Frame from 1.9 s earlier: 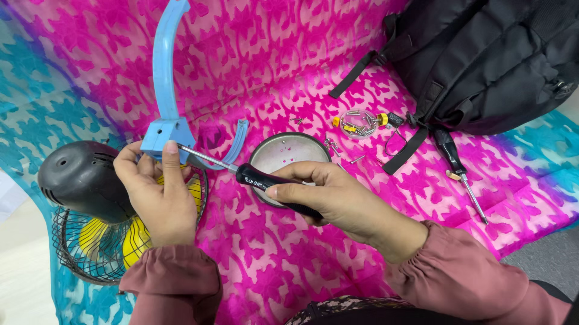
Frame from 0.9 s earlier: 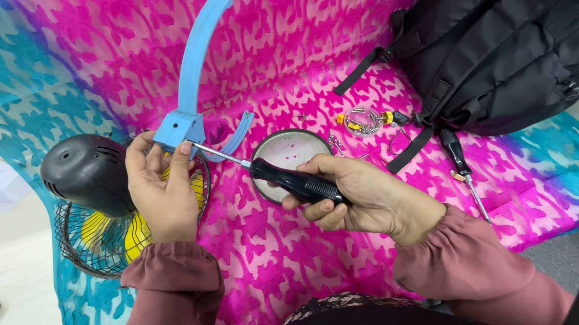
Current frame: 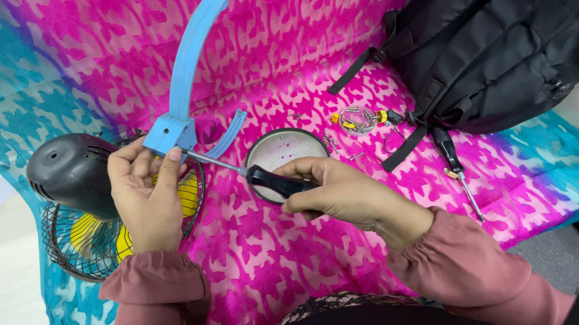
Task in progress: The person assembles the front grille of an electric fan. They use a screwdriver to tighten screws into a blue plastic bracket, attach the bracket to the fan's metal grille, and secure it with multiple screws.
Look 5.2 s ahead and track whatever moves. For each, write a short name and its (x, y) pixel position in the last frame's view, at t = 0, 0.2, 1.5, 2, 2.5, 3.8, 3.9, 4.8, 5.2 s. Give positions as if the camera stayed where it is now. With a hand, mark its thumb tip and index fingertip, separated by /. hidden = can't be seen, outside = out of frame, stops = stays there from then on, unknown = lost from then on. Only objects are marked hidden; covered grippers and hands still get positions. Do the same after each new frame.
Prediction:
blue curved plastic bracket with clamp block: (173, 130) (178, 132) (169, 150) (166, 155) (188, 146) (199, 158) (198, 158) (190, 147) (193, 137)
black-handled screwdriver: (255, 175) (282, 140) (276, 125) (363, 135) (330, 103) (350, 82) (351, 82) (357, 102) (350, 115)
small silver screw: hidden (196, 146) (247, 163) (351, 158) hidden hidden hidden hidden hidden
left hand: (176, 153)/(149, 143) (184, 152)/(155, 148) (177, 161)/(149, 168) (143, 177)/(150, 176) (165, 164)/(187, 150) (222, 163)/(212, 158) (223, 162)/(211, 154) (221, 151)/(186, 123) (173, 142)/(193, 129)
right hand: (288, 203)/(274, 185) (290, 173)/(288, 175) (267, 160)/(272, 158) (355, 162)/(363, 160) (325, 124)/(314, 131) (310, 108)/(320, 105) (308, 112)/(316, 109) (314, 116)/(317, 120) (322, 110)/(320, 118)

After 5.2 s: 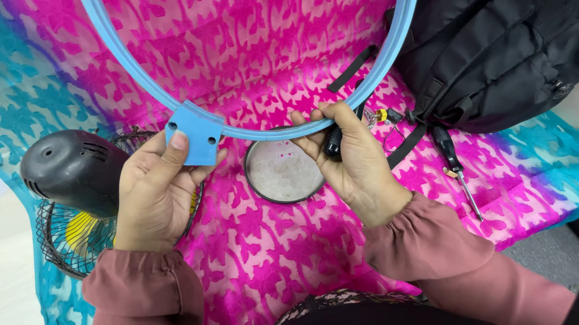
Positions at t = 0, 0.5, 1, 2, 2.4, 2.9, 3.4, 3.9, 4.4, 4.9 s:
blue curved plastic bracket with clamp block: (196, 132) (224, 130) (241, 134) (239, 120) (247, 121) (251, 127) (251, 129) (268, 155) (269, 128) (257, 137)
black-handled screwdriver: (356, 110) (275, 88) (278, 98) (332, 92) (284, 100) (257, 109) (283, 100) (307, 93) (316, 95) (294, 107)
left hand: (176, 136)/(196, 123) (204, 137)/(227, 122) (243, 155)/(235, 126) (220, 131)/(246, 120) (224, 135)/(255, 130) (231, 135)/(257, 136) (222, 133)/(204, 149) (266, 167)/(268, 141) (273, 157)/(215, 130) (277, 146)/(259, 131)
right hand: (328, 105)/(325, 113) (253, 129)/(261, 125) (263, 142)/(265, 131) (309, 129)/(320, 129) (269, 147)/(269, 99) (256, 154)/(258, 103) (268, 153)/(262, 111) (282, 124)/(283, 109) (284, 122)/(284, 125) (271, 143)/(278, 132)

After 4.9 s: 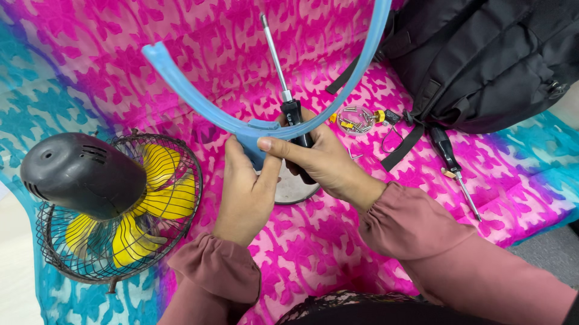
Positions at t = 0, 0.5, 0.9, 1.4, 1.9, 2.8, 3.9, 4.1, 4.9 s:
blue curved plastic bracket with clamp block: (254, 138) (262, 134) (255, 140) (248, 142) (249, 143) (235, 153) (217, 150) (209, 147) (192, 143)
black-handled screwdriver: (290, 107) (287, 121) (275, 115) (269, 119) (267, 122) (275, 109) (253, 143) (251, 141) (251, 152)
left hand: (274, 147)/(256, 131) (257, 143)/(264, 144) (250, 145)/(260, 146) (240, 152)/(253, 140) (243, 154)/(256, 145) (235, 149)/(231, 138) (206, 121)/(228, 135) (196, 118)/(216, 128) (181, 116)/(194, 115)
right hand: (268, 144)/(275, 132) (275, 134)/(269, 129) (262, 139)/(260, 129) (253, 157)/(250, 139) (253, 160)/(250, 150) (254, 150)/(262, 138) (236, 185)/(231, 170) (231, 187)/(228, 174) (233, 207)/(223, 192)

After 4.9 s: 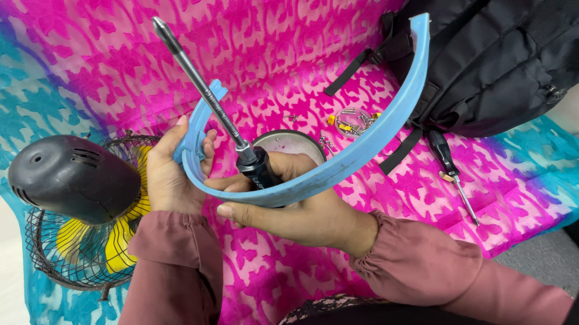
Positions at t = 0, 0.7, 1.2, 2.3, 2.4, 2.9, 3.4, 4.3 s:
blue curved plastic bracket with clamp block: (190, 148) (168, 154) (168, 152) (220, 148) (221, 149) (225, 142) (228, 146) (236, 124)
black-handled screwdriver: (250, 158) (270, 163) (308, 80) (328, 98) (328, 97) (331, 97) (311, 126) (304, 140)
left hand: (178, 120)/(191, 119) (149, 130)/(173, 129) (150, 141)/(163, 132) (242, 148)/(234, 139) (242, 148)/(232, 135) (185, 143)/(210, 127) (190, 145)/(222, 124) (249, 148)/(243, 122)
right hand: (231, 213)/(221, 198) (255, 236)/(244, 219) (285, 138)/(281, 116) (283, 119)/(296, 103) (284, 119)/(296, 104) (296, 105)/(302, 99) (298, 107)/(289, 110) (300, 114)/(301, 121)

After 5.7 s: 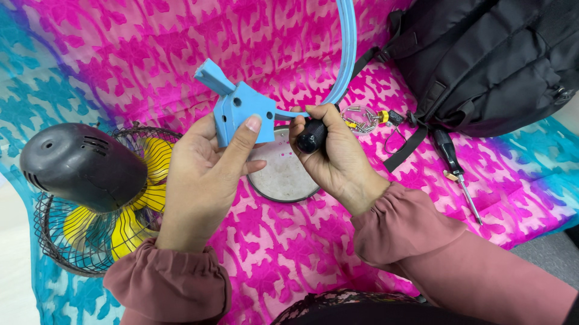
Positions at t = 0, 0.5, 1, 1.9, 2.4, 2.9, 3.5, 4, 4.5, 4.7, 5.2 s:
blue curved plastic bracket with clamp block: (245, 112) (245, 112) (243, 111) (242, 131) (252, 135) (302, 174) (265, 172) (236, 143) (240, 144) (240, 144) (241, 133)
black-handled screwdriver: (314, 133) (314, 133) (313, 132) (336, 103) (354, 140) (360, 156) (333, 161) (335, 150) (340, 133) (346, 122) (329, 128)
round metal base plate, blue on one side: (285, 165) (285, 165) (285, 165) (285, 165) (285, 165) (285, 165) (285, 165) (298, 168) (311, 168) (314, 150) (320, 130)
left hand: (250, 122)/(256, 111) (252, 122)/(256, 110) (248, 123)/(257, 114) (232, 142)/(242, 131) (239, 147)/(249, 134) (296, 185)/(301, 173) (262, 184)/(262, 174) (242, 154)/(231, 149) (248, 155)/(235, 155) (248, 154)/(235, 155) (245, 147)/(244, 136)
right hand: (311, 107)/(309, 113) (312, 106)/(310, 113) (310, 106)/(310, 114) (305, 105)/(303, 104) (334, 148)/(341, 158) (343, 158)/(342, 165) (321, 172)/(327, 169) (323, 162)/(333, 149) (321, 144)/(327, 131) (323, 133)/(333, 118) (317, 134)/(322, 121)

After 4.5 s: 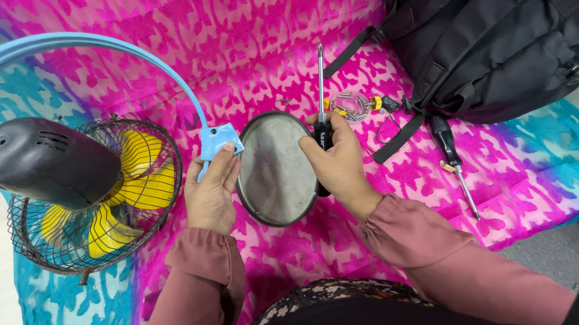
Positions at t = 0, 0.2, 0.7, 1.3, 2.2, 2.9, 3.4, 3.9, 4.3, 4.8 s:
blue curved plastic bracket with clamp block: (218, 139) (218, 140) (216, 128) (223, 126) (174, 95) (170, 77) (187, 64) (218, 10) (249, 73) (267, 87)
black-handled screwdriver: (322, 126) (328, 115) (304, 123) (308, 133) (288, 201) (298, 207) (315, 189) (324, 183) (422, 87) (380, 125)
round metal base plate, blue on one side: (278, 169) (279, 149) (272, 131) (259, 129) (239, 132) (244, 121) (264, 81) (306, 79) (328, 63) (370, 59)
left hand: (226, 151)/(214, 151) (226, 150)/(213, 151) (220, 143)/(220, 131) (233, 136)/(220, 128) (225, 143)/(223, 135) (219, 136)/(219, 121) (226, 97)/(223, 77) (242, 89)/(258, 83) (242, 83)/(255, 85) (261, 92)/(275, 98)
right hand: (302, 139)/(309, 124) (304, 127)/(315, 111) (292, 129)/(296, 115) (280, 133)/(293, 127) (249, 186)/(261, 172) (259, 184)/(253, 155) (268, 157)/(273, 127) (285, 157)/(283, 126) (365, 62)/(377, 37) (365, 105)/(354, 106)

